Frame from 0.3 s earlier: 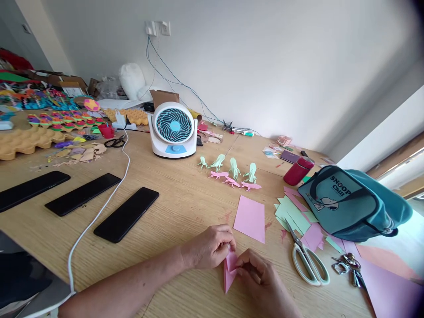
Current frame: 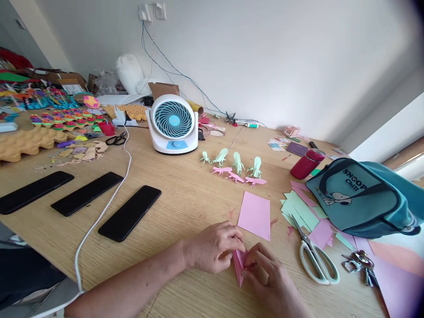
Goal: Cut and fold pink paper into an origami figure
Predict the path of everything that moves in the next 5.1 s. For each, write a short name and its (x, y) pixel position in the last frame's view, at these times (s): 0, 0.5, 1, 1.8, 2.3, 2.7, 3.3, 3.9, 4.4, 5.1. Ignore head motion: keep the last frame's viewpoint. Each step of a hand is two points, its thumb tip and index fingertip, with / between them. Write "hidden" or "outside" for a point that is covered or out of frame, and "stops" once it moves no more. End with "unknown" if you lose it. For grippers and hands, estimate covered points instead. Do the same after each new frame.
folded pink origami paper: (239, 265) (239, 272) (237, 276) (238, 261) (236, 257) (238, 251) (237, 255) (236, 264) (236, 264) (240, 258)
left hand: (230, 254)/(246, 255) (237, 268)/(234, 262) (238, 271)/(228, 264) (235, 251)/(230, 253) (231, 249)/(232, 250) (238, 256)/(232, 247) (238, 257)/(234, 253) (237, 259)/(233, 259) (239, 261)/(233, 257) (234, 251)/(231, 250)
right hand: (245, 268)/(248, 275) (241, 270)/(242, 276) (233, 267)/(242, 273) (245, 256)/(244, 260) (244, 255)/(244, 260) (246, 256)/(241, 252) (244, 257)/(245, 263) (240, 260)/(246, 267) (240, 260)/(249, 269) (247, 254)/(249, 263)

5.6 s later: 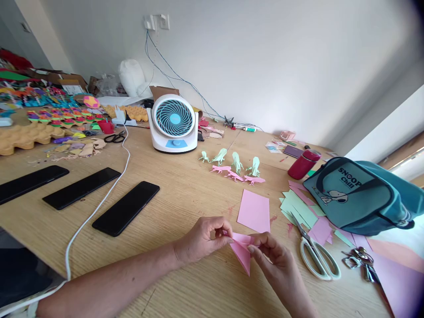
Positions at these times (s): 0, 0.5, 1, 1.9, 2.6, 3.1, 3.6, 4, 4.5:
right hand: (249, 246)/(250, 250) (251, 246)/(250, 249) (250, 249)/(251, 249) (248, 252)/(253, 257) (248, 253)/(258, 262) stops

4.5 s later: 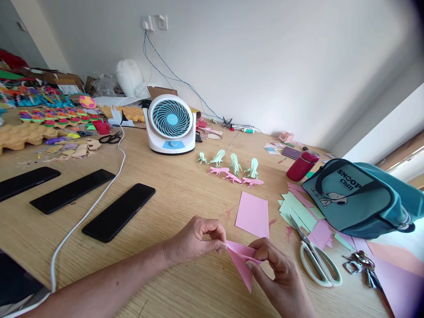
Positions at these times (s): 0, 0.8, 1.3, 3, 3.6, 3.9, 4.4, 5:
folded pink origami paper: (242, 260) (243, 256) (242, 258) (231, 263) stops
left hand: (229, 247)/(224, 248) (229, 246)/(232, 241) (229, 248)/(231, 245) (208, 254)/(217, 257) (217, 252)/(219, 255) (219, 250)/(218, 254) (219, 249)/(217, 252) (218, 244)/(216, 251)
right hand: (249, 259)/(259, 271) (252, 264)/(258, 273) (251, 265)/(253, 268) (238, 266)/(238, 269) (238, 264)/(236, 266) (239, 263)/(238, 268) (238, 260)/(241, 266) (237, 257)/(242, 263)

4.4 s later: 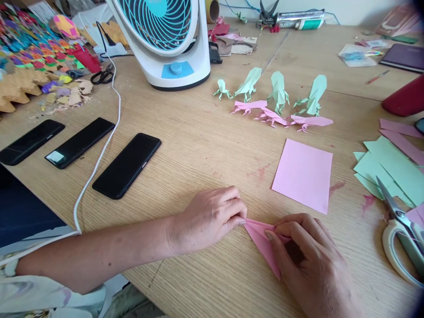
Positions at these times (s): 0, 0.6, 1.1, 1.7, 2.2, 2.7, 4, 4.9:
folded pink origami paper: (263, 241) (263, 240) (262, 238) (262, 238) (262, 237) (265, 242) (283, 231) (290, 228)
left hand: (244, 219)/(241, 221) (243, 214)/(240, 220) (242, 214)/(239, 219) (238, 212)/(240, 216) (245, 220)/(244, 216) (254, 227)/(246, 222) (269, 229)/(276, 237) (264, 222)/(264, 226)
right hand: (272, 235)/(276, 242) (270, 232)/(277, 239) (270, 230)/(277, 239) (269, 229)/(272, 228) (271, 229)/(272, 230) (274, 231)/(276, 235) (280, 233)/(278, 240) (288, 229)/(284, 229)

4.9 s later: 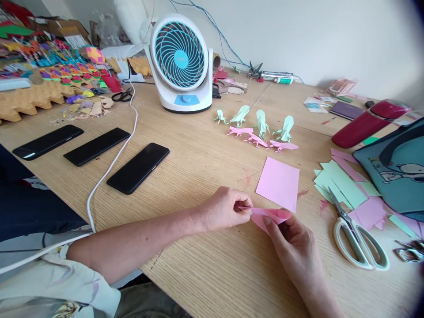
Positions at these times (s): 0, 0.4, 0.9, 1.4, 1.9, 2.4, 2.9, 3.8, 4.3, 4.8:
folded pink origami paper: (267, 217) (271, 217) (263, 218) (259, 215) (261, 216) (260, 216) (258, 219) (257, 231) (252, 238) (254, 225)
left hand: (249, 213)/(249, 217) (245, 208)/(251, 213) (250, 219)/(251, 221) (257, 215)/(252, 217) (261, 217)/(252, 218) (262, 220)/(252, 220) (265, 222)/(255, 222) (267, 233)/(248, 232) (256, 239)/(257, 239) (266, 231)/(260, 209)
right hand: (265, 217)/(264, 221) (272, 216)/(268, 215) (261, 220)/(260, 226) (263, 221)/(261, 224) (265, 221)/(266, 229) (263, 220)/(263, 229) (261, 223)/(260, 227) (257, 224)/(257, 227) (274, 239)/(268, 226) (267, 237)/(268, 238)

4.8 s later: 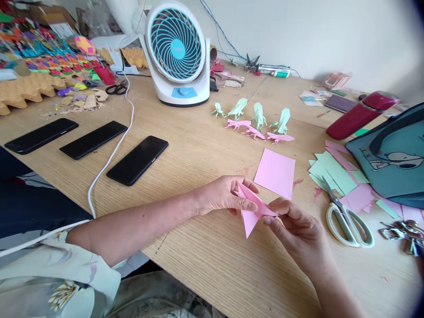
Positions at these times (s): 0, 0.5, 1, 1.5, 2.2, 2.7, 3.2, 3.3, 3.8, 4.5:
folded pink origami paper: (253, 209) (253, 202) (258, 196) (254, 198) (253, 200) (254, 198) (252, 200) (251, 200) (250, 203) (250, 210)
left hand: (264, 212)/(258, 195) (260, 212)/(256, 175) (265, 205)/(263, 169) (259, 193)/(253, 200) (258, 193)/(254, 201) (259, 191)/(254, 199) (258, 190)/(251, 197) (257, 189)/(249, 195) (253, 183)/(241, 183) (260, 192)/(251, 195)
right hand: (264, 220)/(266, 220) (265, 212)/(263, 215) (264, 211)/(264, 216) (260, 213)/(262, 218) (260, 212)/(259, 218) (262, 207)/(265, 213) (262, 206)/(266, 213) (261, 206)/(267, 212) (260, 206)/(267, 196) (253, 207)/(252, 216)

